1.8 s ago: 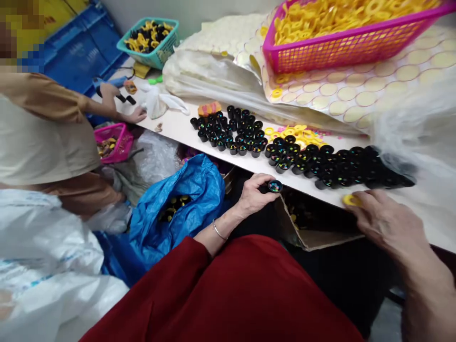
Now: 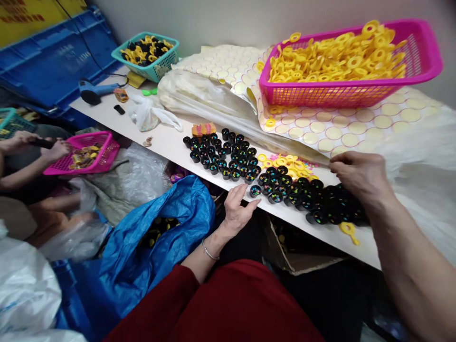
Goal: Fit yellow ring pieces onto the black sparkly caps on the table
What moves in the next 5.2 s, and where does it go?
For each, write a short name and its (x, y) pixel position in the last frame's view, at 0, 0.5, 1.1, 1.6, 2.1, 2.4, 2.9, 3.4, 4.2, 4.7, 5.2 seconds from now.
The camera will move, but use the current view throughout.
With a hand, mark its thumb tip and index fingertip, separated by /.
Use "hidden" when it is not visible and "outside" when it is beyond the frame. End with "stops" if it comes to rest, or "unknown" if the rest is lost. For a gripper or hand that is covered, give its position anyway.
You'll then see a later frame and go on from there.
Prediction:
yellow ring piece with stem: (348, 230) (348, 230) (348, 230) (348, 230) (348, 230) (348, 230) (348, 230) (348, 230) (259, 201) (256, 194) (254, 194)
left hand: (258, 200)/(250, 186) (271, 218)/(273, 214) (258, 215)/(263, 212) (259, 196)/(253, 184) (254, 195)/(255, 188) (254, 194)/(256, 189) (256, 193)/(255, 185) (257, 194)/(254, 189) (260, 198)/(255, 192) (255, 196)/(254, 194) (249, 188)/(255, 189)
right hand: (324, 163)/(325, 166) (274, 216)/(277, 210) (259, 214)/(261, 215) (260, 191)/(262, 195) (258, 191)/(260, 194) (256, 190)/(258, 193) (257, 186)/(256, 189) (354, 229)/(363, 230) (257, 205)/(262, 199) (251, 196)/(257, 192) (250, 195)/(251, 193)

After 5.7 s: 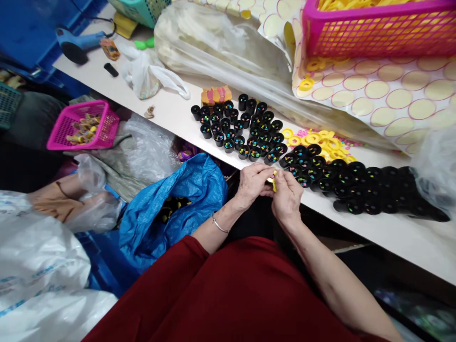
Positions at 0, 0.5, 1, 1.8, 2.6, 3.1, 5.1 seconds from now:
yellow ring piece with stem: (272, 181) (269, 178) (268, 182) (290, 209) (333, 261) (321, 254) hidden
left hand: (275, 167)/(276, 172) (275, 166)/(272, 172) (272, 164)/(268, 174) (297, 220)/(293, 200) (328, 258)/(332, 249) (322, 259)/(319, 247) (287, 178)/(289, 179)
right hand: (278, 170)/(271, 174) (275, 169)/(273, 177) (272, 166)/(273, 176) (311, 208)/(294, 202) (328, 278)/(324, 237) (321, 264)/(311, 241) (348, 135)/(336, 137)

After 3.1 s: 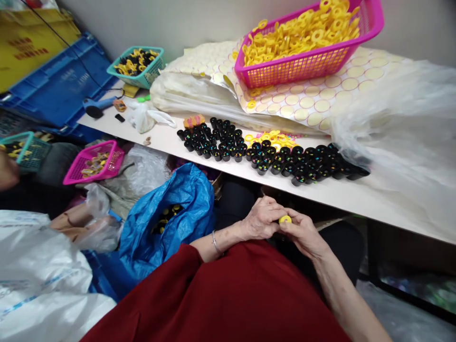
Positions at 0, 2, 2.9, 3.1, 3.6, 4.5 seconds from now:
yellow ring piece with stem: hidden hidden (316, 172) (317, 187) stops
left hand: (287, 225)/(287, 219) (249, 167)/(252, 168) (255, 168)/(252, 166) (260, 173)/(259, 167) (266, 171)/(261, 168) (269, 173)/(261, 167)
right hand: (279, 222)/(275, 211) (285, 132)/(281, 135) (315, 175)/(319, 175) (316, 190)/(322, 193) (317, 145)/(311, 149) (300, 137)/(299, 138)

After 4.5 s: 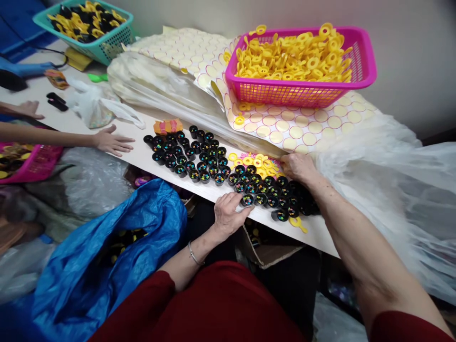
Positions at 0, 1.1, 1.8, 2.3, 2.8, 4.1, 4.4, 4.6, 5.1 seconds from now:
black sparkly cap: (247, 200) (248, 199) (247, 201) (264, 219) (301, 245) (288, 243) (263, 220) (263, 215) (249, 208)
yellow ring piece with stem: (296, 222) (296, 222) (296, 222) (296, 222) (296, 222) (296, 222) (297, 221) (297, 220) (258, 216)
left hand: (252, 205)/(244, 196) (252, 203)/(245, 195) (251, 204)/(245, 197) (269, 223)/(262, 213) (305, 254)/(302, 240) (293, 251)/(289, 238) (267, 224)/(263, 215) (267, 219)/(263, 212) (252, 210)/(248, 204)
right hand: (285, 165)/(282, 165) (319, 180)/(312, 182) (324, 242)/(315, 236) (323, 247)/(315, 240) (326, 242)/(322, 240) (331, 254)/(330, 251) (308, 232)/(307, 229) (294, 222)/(299, 219) (256, 221)/(261, 216)

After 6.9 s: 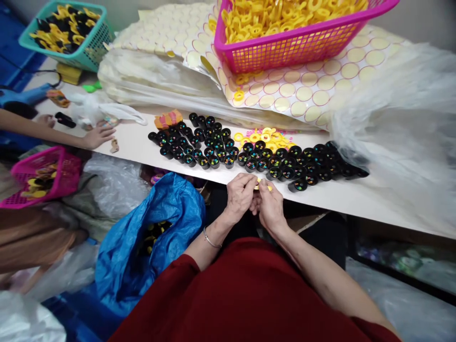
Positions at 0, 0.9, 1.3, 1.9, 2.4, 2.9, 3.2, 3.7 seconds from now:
yellow ring piece with stem: (260, 184) (255, 184) (263, 194) (259, 188) (287, 222) (322, 266) (328, 265) (302, 244)
left hand: (256, 176)/(258, 181) (253, 172)/(254, 180) (261, 180)/(261, 185) (257, 172)/(256, 179) (294, 229)/(287, 208) (320, 257)/(316, 251) (316, 255)/(314, 253) (300, 238)/(298, 235)
right hand: (261, 178)/(255, 182) (256, 176)/(253, 181) (265, 185)/(256, 183) (259, 179)/(254, 180) (316, 218)/(279, 205) (312, 260)/(305, 225) (309, 259)/(303, 232) (297, 237)/(288, 221)

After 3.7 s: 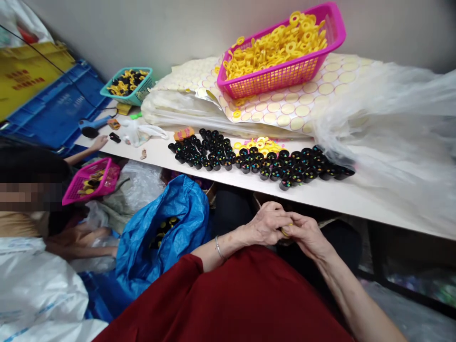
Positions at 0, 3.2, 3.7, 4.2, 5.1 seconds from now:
black sparkly cap: hidden (245, 166) (247, 168) (249, 175) (307, 205)
left hand: (289, 233)/(288, 231) (245, 174)/(246, 172) (248, 171)/(245, 164) (250, 178)/(249, 173) (309, 211)/(311, 203)
right hand: (282, 228)/(278, 216) (292, 139)/(288, 145) (280, 143)/(280, 145) unknown

